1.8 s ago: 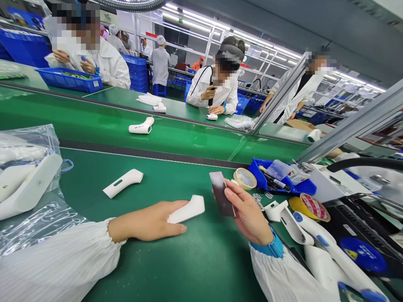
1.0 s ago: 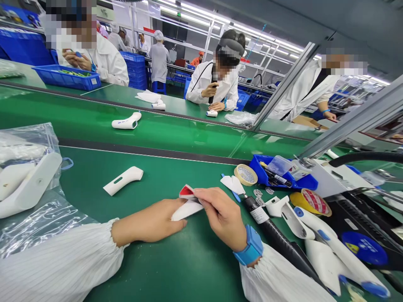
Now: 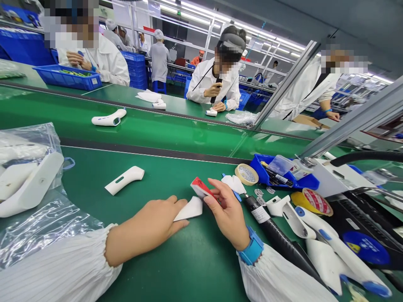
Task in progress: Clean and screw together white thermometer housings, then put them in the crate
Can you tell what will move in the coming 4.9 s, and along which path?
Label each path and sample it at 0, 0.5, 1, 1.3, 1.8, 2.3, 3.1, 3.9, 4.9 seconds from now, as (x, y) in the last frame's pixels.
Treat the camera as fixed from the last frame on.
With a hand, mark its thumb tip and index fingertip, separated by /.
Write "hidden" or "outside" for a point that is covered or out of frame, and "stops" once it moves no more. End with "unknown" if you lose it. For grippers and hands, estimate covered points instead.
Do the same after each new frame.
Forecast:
red and gray sanding pad: (202, 189) (201, 192) (197, 191) (197, 190) (197, 192) (193, 201) (194, 200) (192, 200) (195, 192)
left hand: (188, 219)/(186, 214) (188, 214)/(184, 209) (186, 218)/(174, 214) stops
right hand: (208, 196)/(208, 181) (200, 196)/(194, 186) (201, 193)/(196, 190) (202, 192)/(196, 191) (201, 194)/(194, 193) stops

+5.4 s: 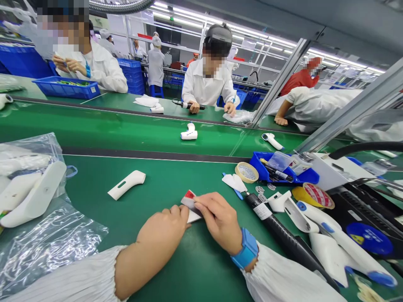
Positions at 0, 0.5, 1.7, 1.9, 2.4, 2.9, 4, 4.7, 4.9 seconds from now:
white thermometer housing: (191, 216) (191, 212) (191, 212) (191, 210) (191, 215) (191, 211) (196, 212) (195, 208) (195, 208)
red and gray sanding pad: (192, 200) (195, 193) (194, 193) (195, 188) (193, 198) (194, 193) (218, 186) stops
left hand: (183, 219)/(178, 215) (183, 219)/(176, 216) (183, 219)/(177, 216) (183, 219)/(177, 216) (183, 219)/(178, 216) (182, 219)/(178, 215) (188, 216)/(185, 210) (186, 211)/(184, 203) (191, 213)/(185, 211)
right hand: (200, 198)/(192, 194) (202, 196)/(194, 193) (201, 197)/(193, 193) (202, 196)/(194, 193) (201, 197)/(193, 193) (201, 198)/(193, 195) (211, 191)/(200, 197) (208, 200)/(200, 188) (216, 187)/(198, 190)

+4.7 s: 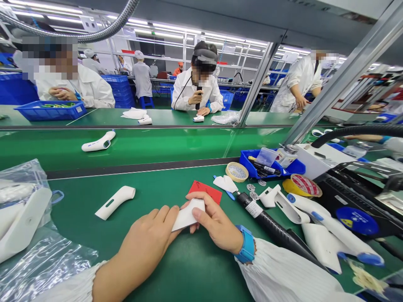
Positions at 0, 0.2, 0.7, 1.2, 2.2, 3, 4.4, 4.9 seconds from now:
red and gray sanding pad: (205, 193) (205, 193) (205, 193) (199, 197) (196, 203) (197, 203) (190, 204) (189, 206)
left hand: (177, 222)/(176, 214) (182, 224)/(177, 223) (181, 219)/(176, 219) (181, 222)/(173, 221) stops
right hand: (194, 209)/(188, 197) (203, 194)/(187, 199) (190, 223)/(186, 188) (198, 205)/(198, 182) (202, 216)/(191, 205) (202, 215)/(192, 204) (199, 217)/(188, 206) (197, 217)/(186, 207)

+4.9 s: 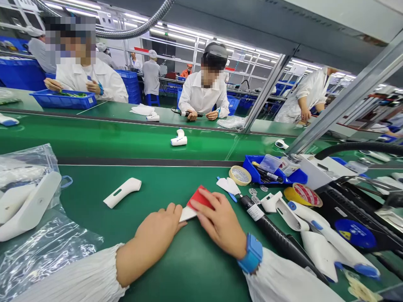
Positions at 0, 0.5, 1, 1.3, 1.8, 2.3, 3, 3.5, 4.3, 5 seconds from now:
white thermometer housing: (186, 215) (188, 215) (187, 217) (186, 218) (188, 215) (188, 215) (189, 216) (191, 214) (192, 214) (178, 222)
red and gray sanding pad: (201, 200) (209, 197) stops
small white wiping cloth: (229, 185) (225, 183) (194, 202) (190, 203) (195, 197) (194, 194) (209, 190) (220, 184) stops
left hand: (181, 221)/(174, 218) (180, 221)/(175, 219) (180, 222)/(175, 220) (180, 222)/(174, 221) (180, 222)/(174, 222) (179, 223)/(174, 222) (180, 221)/(175, 221) (181, 220)/(178, 220) (187, 221)/(180, 221) (178, 234)/(170, 229)
right hand: (201, 214)/(190, 203) (232, 182)/(224, 181) (197, 207)/(194, 207) (194, 206)/(192, 207) (195, 204)/(193, 204) (193, 202)/(193, 205) (217, 185)/(214, 182) (190, 213)/(193, 198) (210, 191)/(200, 219) (192, 210)/(183, 203)

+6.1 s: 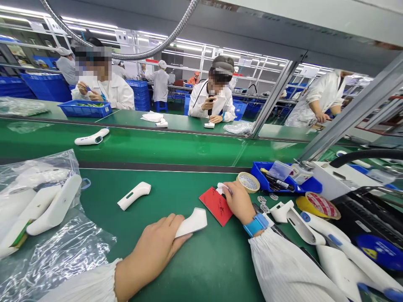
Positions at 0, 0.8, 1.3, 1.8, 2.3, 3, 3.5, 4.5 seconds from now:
white thermometer housing: (190, 224) (191, 226) (191, 225) (191, 228) (191, 228) (191, 226) (191, 229) (193, 236)
small white wiping cloth: (222, 189) (204, 210) (202, 212) (215, 202) (206, 218) (206, 213) (206, 218) (241, 202)
left hand: (188, 230)/(185, 229) (187, 234)/(181, 232) (188, 234)/(181, 231) (187, 235)/(180, 233) (185, 235)/(180, 233) (186, 234)/(179, 233) (183, 236)/(179, 234) (185, 241)/(184, 237)
right hand: (225, 185)/(221, 185) (205, 215)/(204, 218) (203, 218)/(201, 219) (219, 198)/(214, 198) (205, 219)/(204, 213) (200, 218)/(199, 219) (198, 218)/(197, 221) (194, 223)/(198, 229)

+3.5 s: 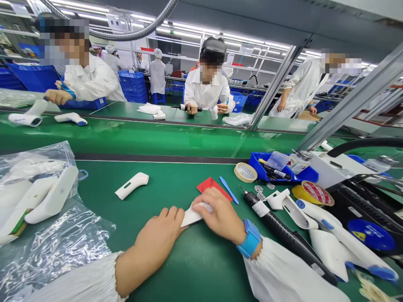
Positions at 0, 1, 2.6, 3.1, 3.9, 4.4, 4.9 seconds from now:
white thermometer housing: (188, 217) (191, 222) hidden outside hidden hidden hidden
small white wiping cloth: (203, 206) (238, 191) stops
white thermometer housing: (55, 195) (55, 195) (55, 195) (55, 195) (55, 195) (61, 191) (170, 199)

